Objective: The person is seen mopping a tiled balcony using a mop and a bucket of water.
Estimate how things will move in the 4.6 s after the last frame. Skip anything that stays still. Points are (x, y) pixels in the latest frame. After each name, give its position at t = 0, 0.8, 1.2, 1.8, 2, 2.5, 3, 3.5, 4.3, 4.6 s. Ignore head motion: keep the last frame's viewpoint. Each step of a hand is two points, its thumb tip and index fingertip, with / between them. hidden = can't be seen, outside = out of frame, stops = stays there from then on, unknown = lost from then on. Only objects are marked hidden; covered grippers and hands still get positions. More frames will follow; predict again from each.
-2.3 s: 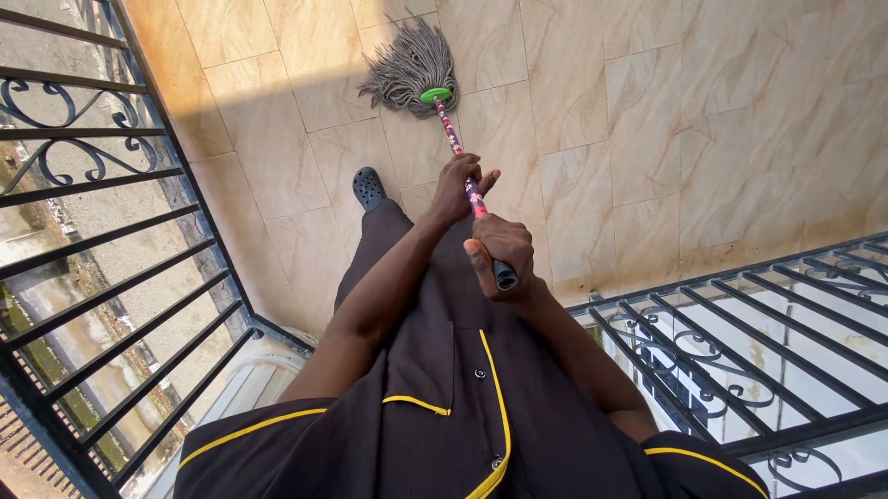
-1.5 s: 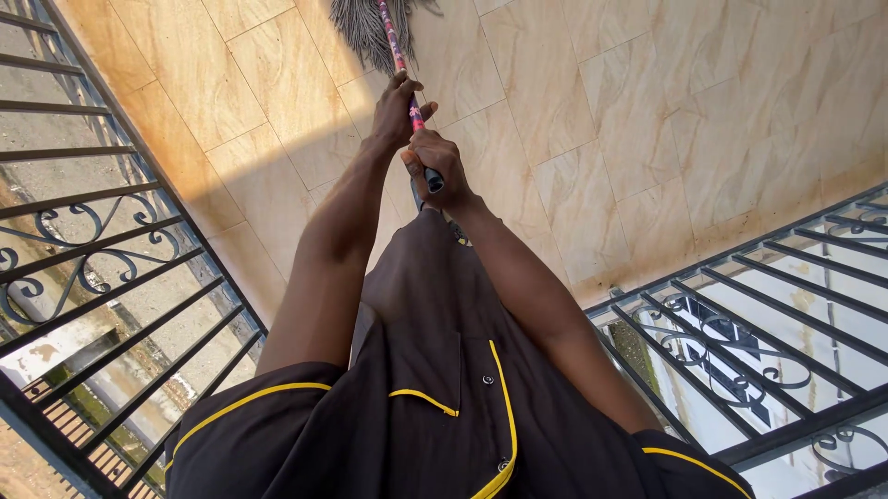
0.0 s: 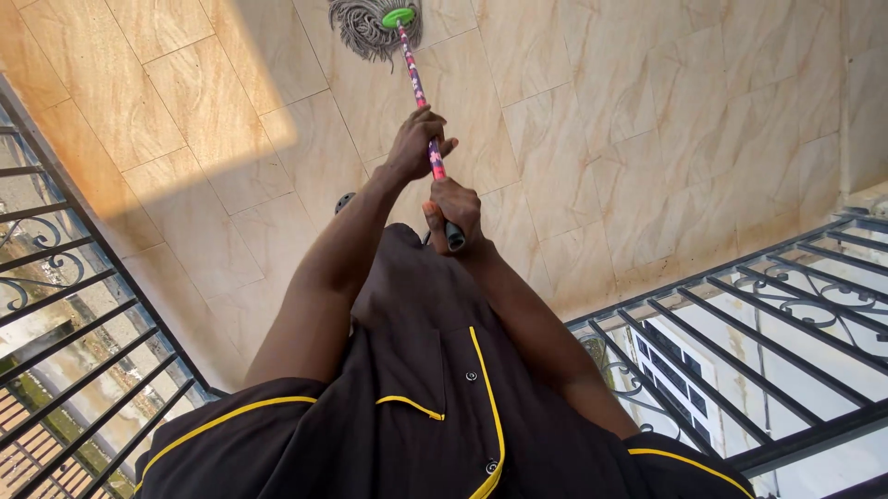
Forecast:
string mop with pink patterned handle: (418, 89) (502, 53) (517, 31) (601, 97) (613, 48) outside (658, 1) (684, 83) (666, 151) (667, 187)
left hand: (455, 143)/(436, 146) (511, 110)/(497, 107) (522, 40)/(505, 34) (598, 163)/(569, 168) (592, 126)/(561, 124) outside (633, 89)/(617, 91) (650, 147)/(619, 146) (644, 203)/(622, 191) (655, 219)/(624, 220)
right hand: (429, 201)/(440, 216) (527, 162)/(533, 177) (525, 44)/(535, 67) (624, 199)/(623, 224) (642, 140)/(638, 170) outside (705, 65)/(712, 96) (737, 159)/(730, 189) (653, 261)/(673, 276) (727, 282)/(725, 301)

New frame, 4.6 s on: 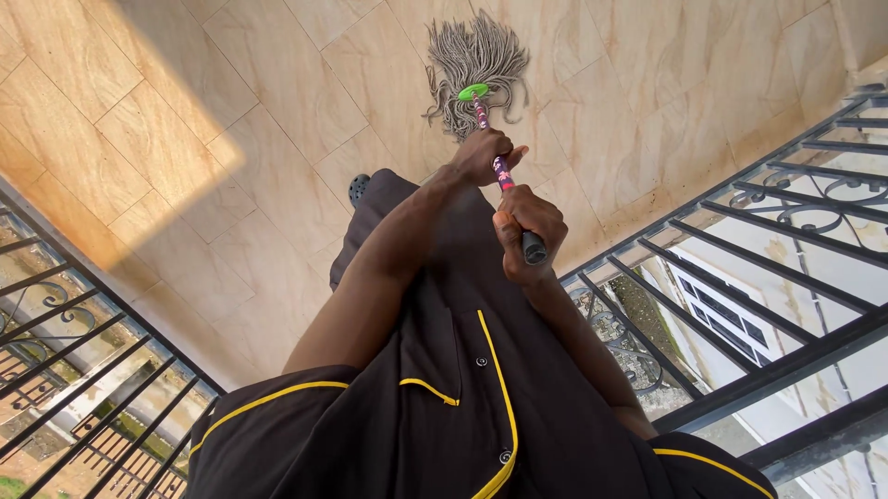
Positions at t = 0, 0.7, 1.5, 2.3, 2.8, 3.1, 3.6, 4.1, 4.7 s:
string mop with pink patterned handle: (483, 119) (268, 74) (233, 149) (172, 160) (270, 122) (287, 117) (128, 180) (86, 242) (241, 232)
left hand: (525, 155)/(497, 163) (327, 112)/(315, 94) (314, 171)/(293, 178) (272, 162)/(254, 180) (325, 146)/(320, 153) (340, 145)/(317, 155) (221, 184)/(215, 197) (182, 229)/(173, 233) (321, 231)/(318, 234)
right hand: (496, 210)/(514, 231) (232, 173)/(256, 181) (198, 264)/(225, 274) (205, 223)/(227, 237) (228, 250)/(248, 259) (221, 232)/(245, 246) (147, 274)/(173, 275) (115, 317)/(136, 308) (229, 355)/(245, 356)

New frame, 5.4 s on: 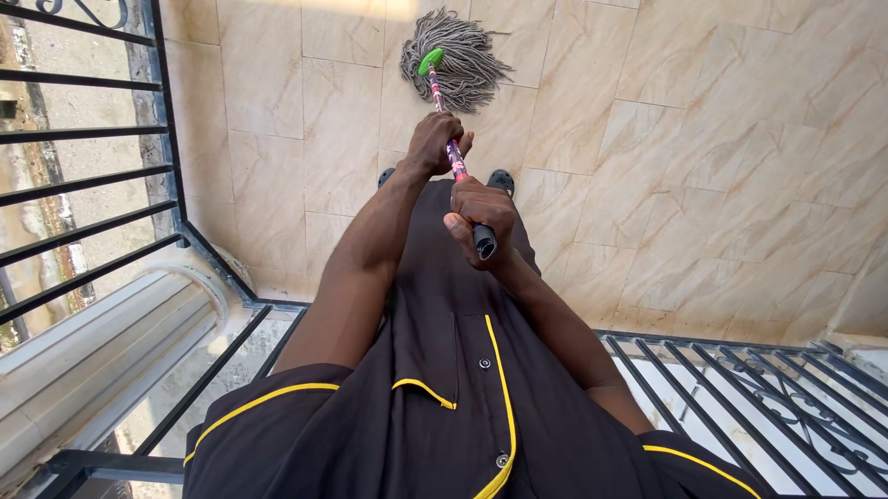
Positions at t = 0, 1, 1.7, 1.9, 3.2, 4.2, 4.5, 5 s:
string mop with pink patterned handle: (438, 101) (232, 122) (136, 39) (150, 56) (69, 140) (49, 176) (56, 184) (30, 73)
left hand: (472, 137)/(453, 151) (334, 140)/(319, 162) (233, 67)/(213, 59) (248, 77)/(237, 81) (190, 160)/(174, 174) (174, 163)/(175, 188) (172, 161)/(181, 184) (155, 106)/(147, 110)
right hand: (445, 215)/(470, 227) (227, 216)/(253, 223) (140, 100)/(169, 106) (174, 123)/(201, 120) (74, 245)/(100, 248) (19, 233)/(75, 241) (11, 220)/(67, 227) outside/(39, 213)

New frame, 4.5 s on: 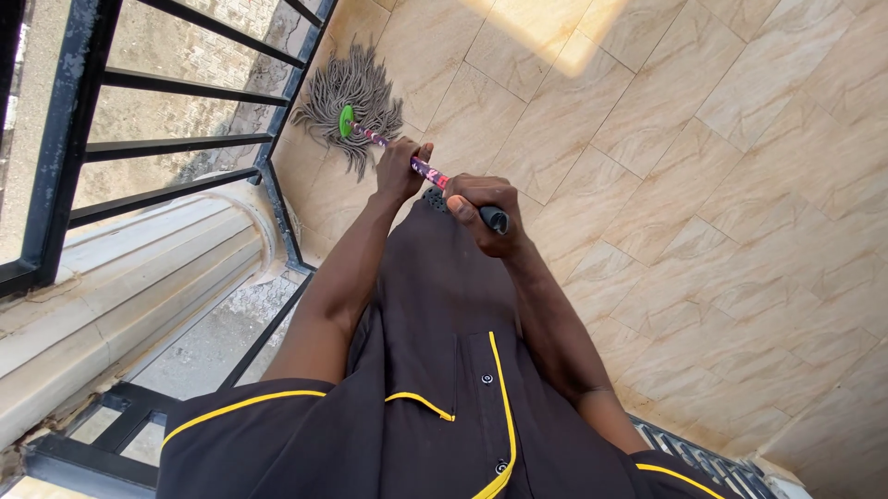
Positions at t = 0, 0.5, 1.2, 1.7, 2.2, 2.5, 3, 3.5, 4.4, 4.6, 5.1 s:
string mop with pink patterned handle: (376, 139) (403, 23) (313, 153) (395, 58) (383, 83) (352, 167) (473, 123) (534, 203) (612, 190) (631, 182) (581, 243)
left hand: (433, 144)/(419, 164) (433, 82)/(415, 80) (375, 170)/(359, 189) (433, 97)/(423, 94) (448, 115)/(417, 132) (405, 180)/(382, 198) (489, 146)/(479, 147) (564, 213)/(536, 223) (599, 204)/(588, 199) (619, 215)/(601, 203) (590, 250)/(564, 257)
right hand: (449, 198)/(465, 216) (372, 166)/(404, 178) (385, 220)/(409, 235) (399, 191)/(425, 205) (455, 169)/(470, 195) (406, 240)/(421, 249) (459, 255)/(482, 268) (615, 315)/(622, 323) (610, 318)/(632, 327) (620, 290)/(633, 304) (672, 327)/(672, 340)

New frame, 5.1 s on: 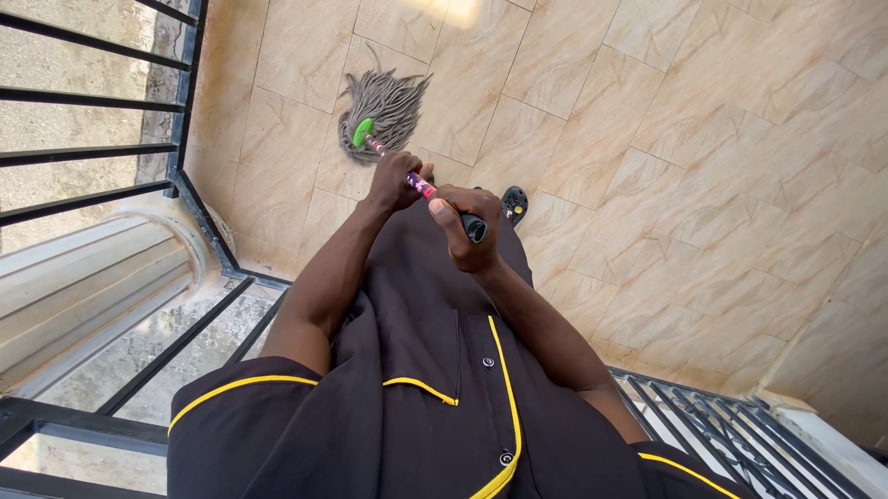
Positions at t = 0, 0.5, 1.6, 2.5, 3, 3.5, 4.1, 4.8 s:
string mop with pink patterned handle: (377, 147) (475, 157) (483, 225) (607, 184) (551, 230) (596, 242) (773, 187) (836, 219)
left hand: (434, 168)/(412, 182) (509, 164)/(494, 180) (514, 217)/(495, 232) (596, 215)/(581, 210) (562, 244)/(535, 254) (595, 240)/(575, 251) (726, 211)/(713, 194) (775, 242)/(749, 240)
right hand: (437, 198)/(453, 217) (556, 245)/(574, 251) (598, 262)/(594, 271) (570, 288)/(585, 301) (620, 347)/(633, 353) (675, 339)/(696, 343) (780, 292)/(797, 304) outside

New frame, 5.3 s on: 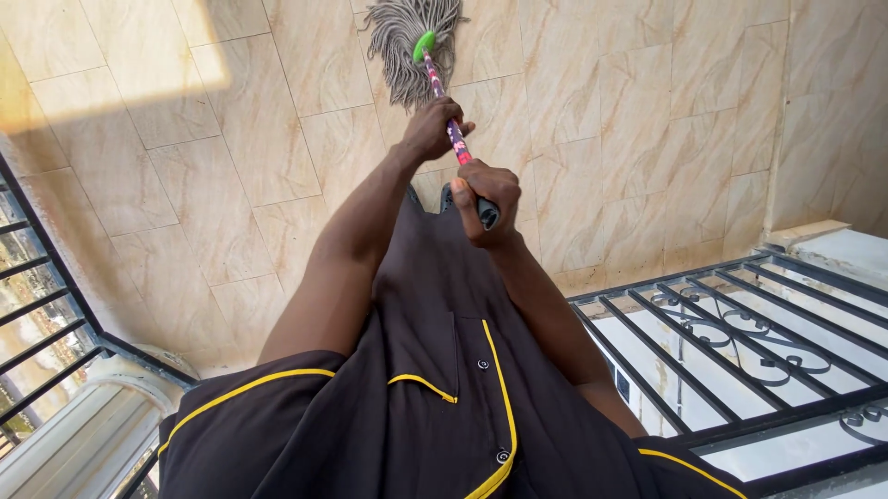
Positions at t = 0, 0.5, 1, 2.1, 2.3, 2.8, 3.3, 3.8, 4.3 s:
string mop with pink patterned handle: (437, 86) (446, 104) (486, 3) outside outside (538, 81) (370, 210) (250, 291) (238, 329)
left hand: (474, 128)/(455, 129) (481, 141)/(461, 154) (507, 54)/(494, 41) (587, 44)/(569, 45) (597, 16)/(573, 19) (563, 110)/(543, 132) (426, 195)/(422, 210) (307, 251)/(310, 265) (288, 273)/(302, 290)
right hand: (455, 184)/(472, 203) (452, 206)/(476, 225) (489, 87)/(505, 105) (647, 74)/(653, 89) (658, 29)/(666, 54) (625, 166)/(640, 177) (453, 269)/(474, 264) (302, 341)/(323, 331) (294, 365)/(308, 351)

